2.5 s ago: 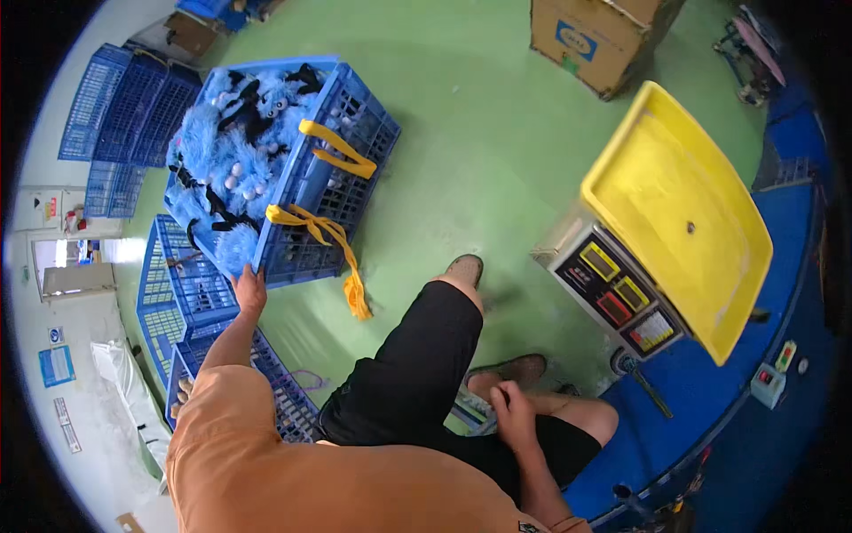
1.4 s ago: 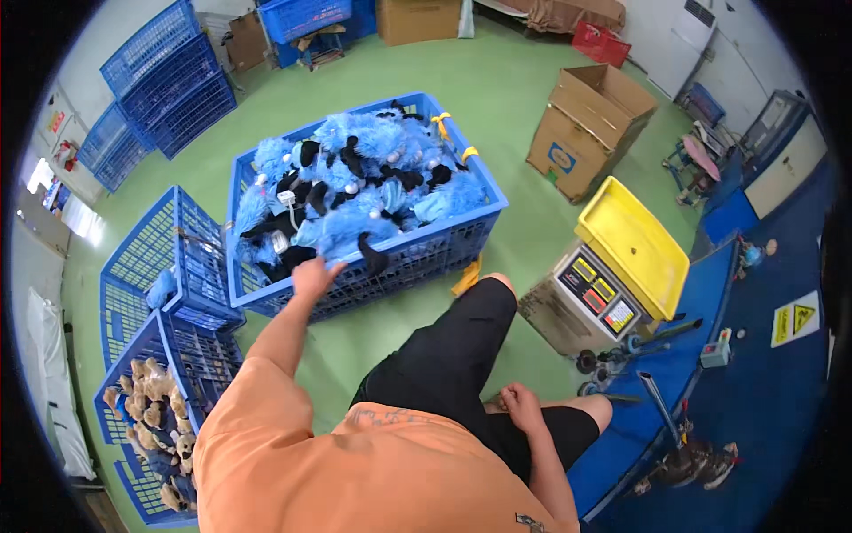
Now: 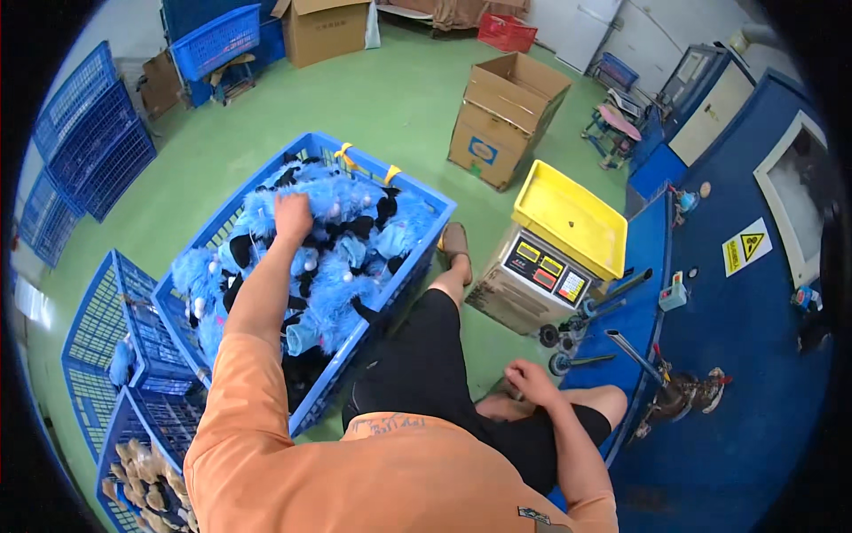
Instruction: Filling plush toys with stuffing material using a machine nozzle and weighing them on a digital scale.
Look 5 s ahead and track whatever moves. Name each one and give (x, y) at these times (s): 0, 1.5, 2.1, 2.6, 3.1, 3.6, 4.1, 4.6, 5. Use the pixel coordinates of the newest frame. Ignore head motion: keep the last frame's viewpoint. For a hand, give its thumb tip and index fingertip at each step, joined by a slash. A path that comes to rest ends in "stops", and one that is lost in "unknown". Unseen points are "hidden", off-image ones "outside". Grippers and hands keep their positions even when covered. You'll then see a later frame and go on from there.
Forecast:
furry blue plush toy with black limbs: (326, 200) (541, 315) (583, 322) (631, 350) (627, 349) (623, 359) (640, 378) stops
left hand: (308, 204)/(305, 192) (540, 297)/(556, 305) (572, 328)/(570, 323) (581, 351)/(594, 341) (588, 344)/(595, 333) (586, 337)/(594, 332) (595, 340)/(602, 328) (585, 335)/(586, 331) (588, 345)/(588, 343)
right hand: (510, 375)/(512, 380) (558, 368)/(566, 358) (616, 361)/(629, 349) (626, 347)/(631, 334) (607, 331)/(611, 317) (615, 336)/(617, 338) (624, 367)/(630, 355) (605, 356)/(617, 347) (617, 366)/(626, 355)

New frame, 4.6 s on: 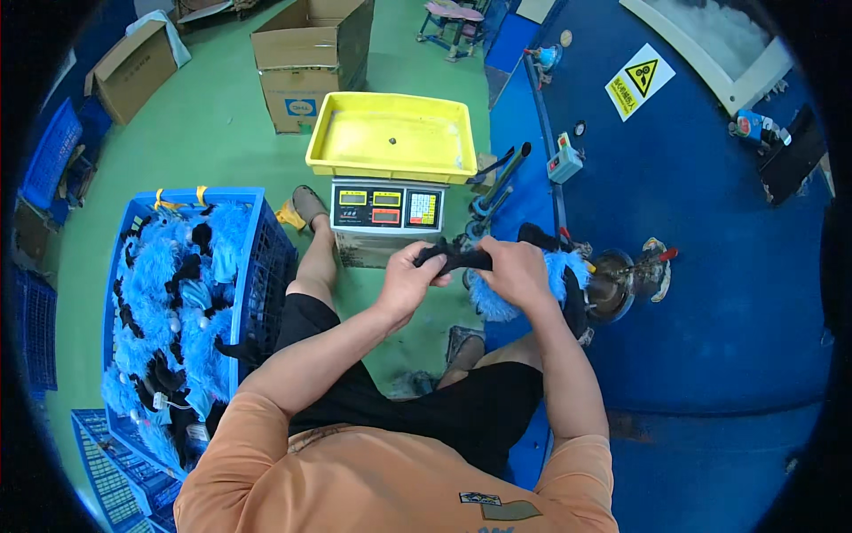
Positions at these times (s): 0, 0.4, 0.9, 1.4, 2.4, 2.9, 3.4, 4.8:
furry blue plush toy with black limbs: (526, 282) (534, 275) (534, 280) (541, 283) (493, 269) (499, 273) (534, 286) (461, 278)
left hand: (440, 260)/(441, 254) (449, 270)/(450, 266) (458, 269)/(460, 262) (465, 256)/(464, 252) (394, 277)/(432, 288) (448, 273)/(456, 248) (475, 293)/(476, 268) (387, 257)/(392, 243)
right hand: (482, 270)/(492, 254) (508, 272)/(512, 256) (515, 274)/(517, 260) (514, 274)/(519, 261) (453, 262)/(452, 242) (494, 254)/(503, 227) (522, 275)/(535, 237) (441, 235)/(465, 240)

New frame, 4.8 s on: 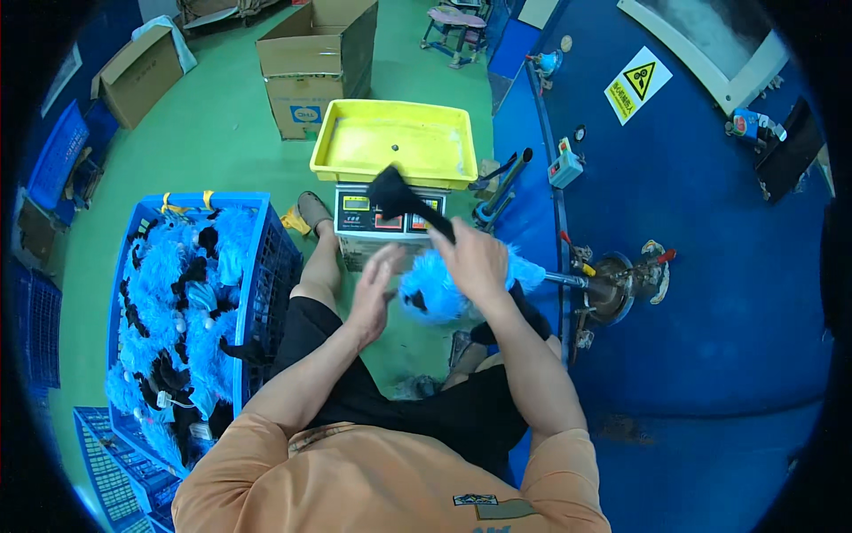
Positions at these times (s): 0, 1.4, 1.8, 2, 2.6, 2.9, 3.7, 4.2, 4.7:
furry blue plush toy with black limbs: (459, 282) (497, 266) (491, 279) (494, 261) (502, 269) (479, 264) (513, 268) (485, 259) (509, 273)
left hand: (387, 262)/(391, 249) (459, 264)/(453, 246) (439, 281)/(440, 263) (447, 235)/(450, 220) (458, 257)/(464, 233) (431, 265)/(424, 232) (475, 266)/(470, 231) (446, 260)/(436, 225) (463, 283)/(454, 260)
right hand: (439, 240)/(463, 245) (497, 263)/(505, 256) (487, 264)/(496, 258) (486, 263)/(497, 257) (493, 267)/(499, 257) (469, 263)/(484, 249) (527, 242)/(533, 256) (502, 233)/(509, 246) (529, 239)/(534, 255)

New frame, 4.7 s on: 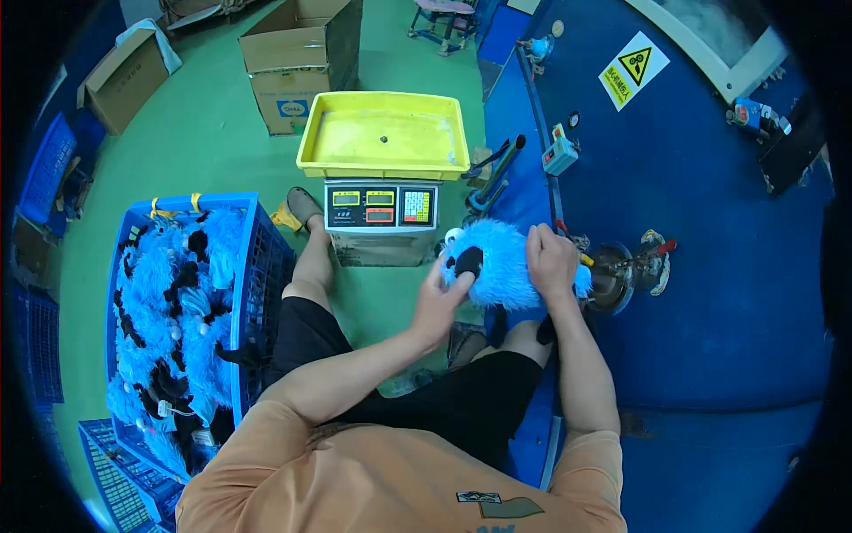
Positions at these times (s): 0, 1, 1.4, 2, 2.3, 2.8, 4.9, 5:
furry blue plush toy with black limbs: (509, 266) (498, 264) (487, 258) (443, 245) (474, 253) (447, 240) (348, 85) (346, 77)
left hand: (461, 278)/(451, 254) (448, 269)/(439, 246) (444, 276)/(419, 242) (446, 275)/(437, 255) (476, 281)/(468, 261) (450, 272)/(443, 254) (324, 108)/(335, 126) (326, 104)/(337, 121)
right hand: (528, 232)/(534, 248) (518, 229)/(528, 245) (513, 225)/(522, 240) (466, 214)/(477, 227) (511, 234)/(524, 243) (499, 229)/(508, 240) (519, 222)/(525, 232) (519, 222)/(524, 233)

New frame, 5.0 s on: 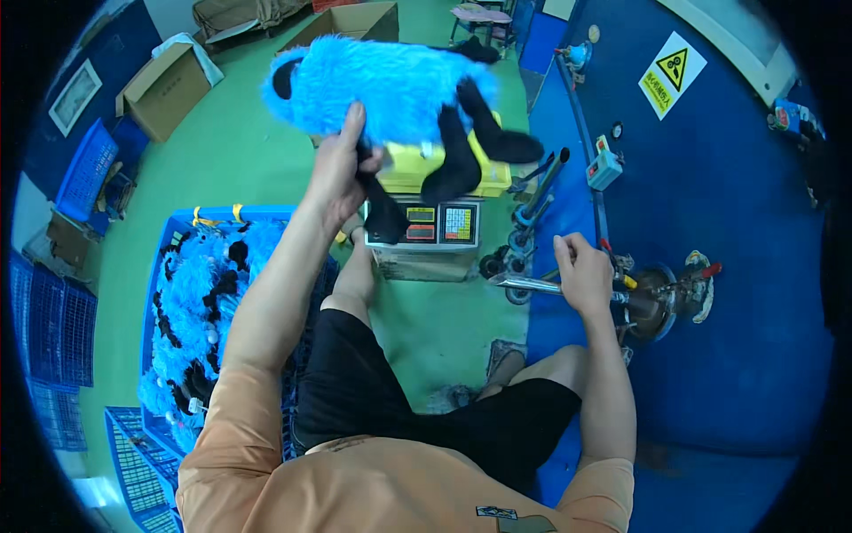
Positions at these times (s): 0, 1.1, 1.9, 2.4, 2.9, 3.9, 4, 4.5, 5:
furry blue plush toy with black limbs: (379, 93) (396, 155) (384, 149) (396, 265) (517, 265) (244, 266) (173, 296) (151, 497) (151, 497)
left hand: (360, 121)/(372, 138) (355, 199)/(362, 200) (371, 196)/(382, 202) (370, 273)/(384, 274) (517, 293)/(512, 305) (259, 279)/(272, 292) (175, 319)/(190, 328) (144, 385)/(143, 382) (211, 338)/(200, 314)
right hand: (559, 242)/(564, 253) (562, 243)/(569, 259) (544, 235)/(545, 236) (482, 276)/(476, 271) (616, 304)/(620, 306) (531, 240)/(539, 234) (539, 233)/(547, 229) (538, 233)/(545, 238) (552, 233)/(563, 241)

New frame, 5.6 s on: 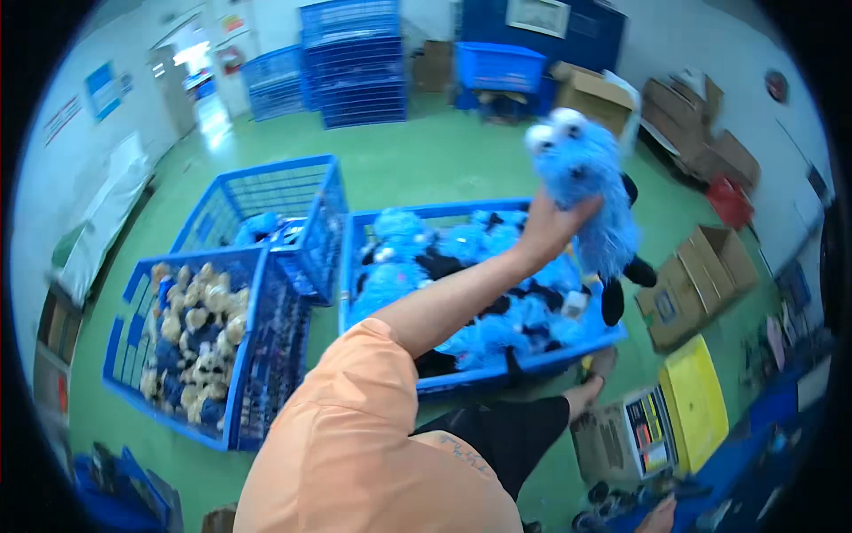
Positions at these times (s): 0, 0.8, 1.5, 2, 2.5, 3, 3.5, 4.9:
furry blue plush toy with black limbs: (588, 193) (630, 417) (630, 439) (667, 499) (656, 513) outside (647, 527) outside
left hand: (582, 204)/(574, 176) (634, 394)/(636, 405) (621, 437)/(625, 434) (649, 492)/(647, 494) (639, 480)/(642, 485) (644, 495)/(652, 489) (641, 477)/(643, 475) (650, 487)/(651, 487)
right hand: (668, 492)/(666, 500) (622, 481)/(614, 469) (636, 487)/(656, 482) (664, 529)/(676, 523) (651, 480)/(656, 482) (638, 526)/(653, 520) (642, 512)/(652, 508) (644, 528)/(653, 524)

